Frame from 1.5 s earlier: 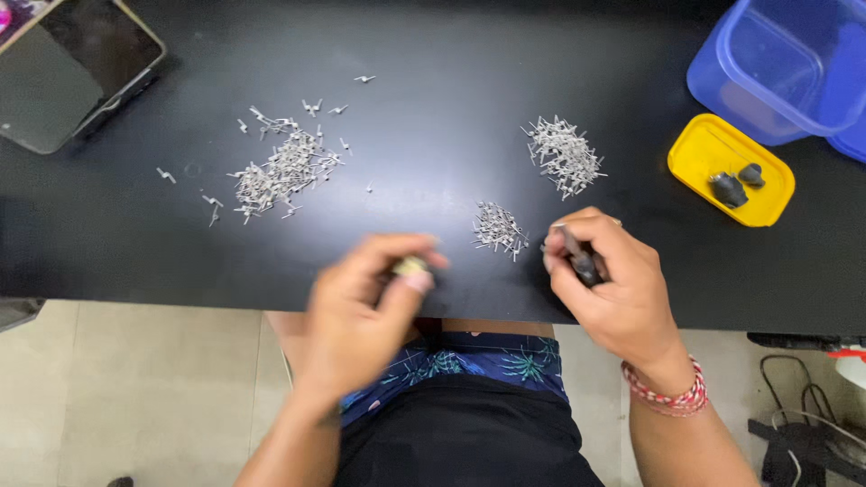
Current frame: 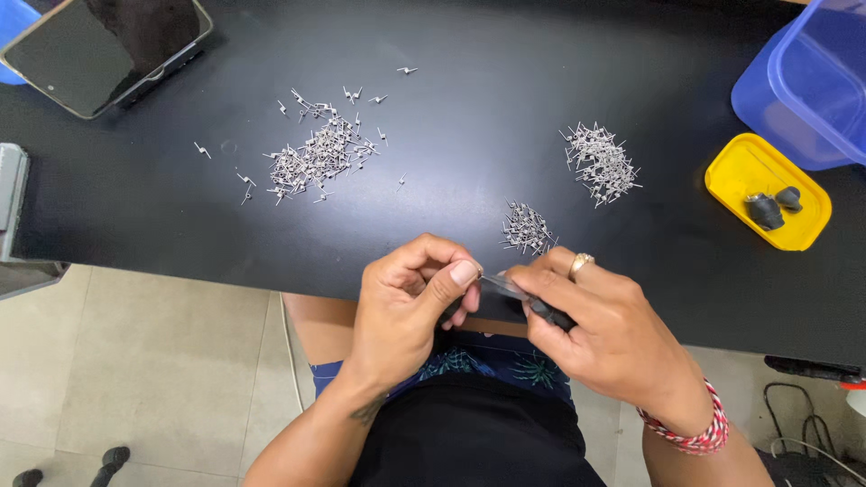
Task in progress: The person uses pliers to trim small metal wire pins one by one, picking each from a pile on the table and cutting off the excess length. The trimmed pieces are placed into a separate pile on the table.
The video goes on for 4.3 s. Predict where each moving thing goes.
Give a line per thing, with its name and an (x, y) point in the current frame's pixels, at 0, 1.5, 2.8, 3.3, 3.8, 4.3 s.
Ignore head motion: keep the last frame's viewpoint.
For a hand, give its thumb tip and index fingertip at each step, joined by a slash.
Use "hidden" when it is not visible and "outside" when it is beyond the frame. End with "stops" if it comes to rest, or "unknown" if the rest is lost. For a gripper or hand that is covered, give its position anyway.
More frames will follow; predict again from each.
black-handled cutting pliers: (533, 304) (524, 319) (638, 259) (597, 271) (543, 289) (548, 294)
black pin holder with brass tip: (452, 298) (428, 316) (475, 298) (481, 298) (458, 302) (449, 280)
small metal wire pin: (480, 275) (472, 309) hidden hidden hidden hidden
small metal wire pin: hidden hidden (562, 264) (528, 281) (487, 258) (485, 257)
left hand: (469, 263)/(471, 280) (464, 307)/(464, 307) (506, 294)/(521, 272) (510, 290)/(517, 275) (476, 264)/(486, 261) (484, 274)/(490, 251)
right hand: (536, 303)/(508, 284) (527, 309)/(501, 289) (571, 271)/(606, 261) (556, 286)/(568, 270) (542, 295)/(513, 265) (545, 298)/(524, 268)

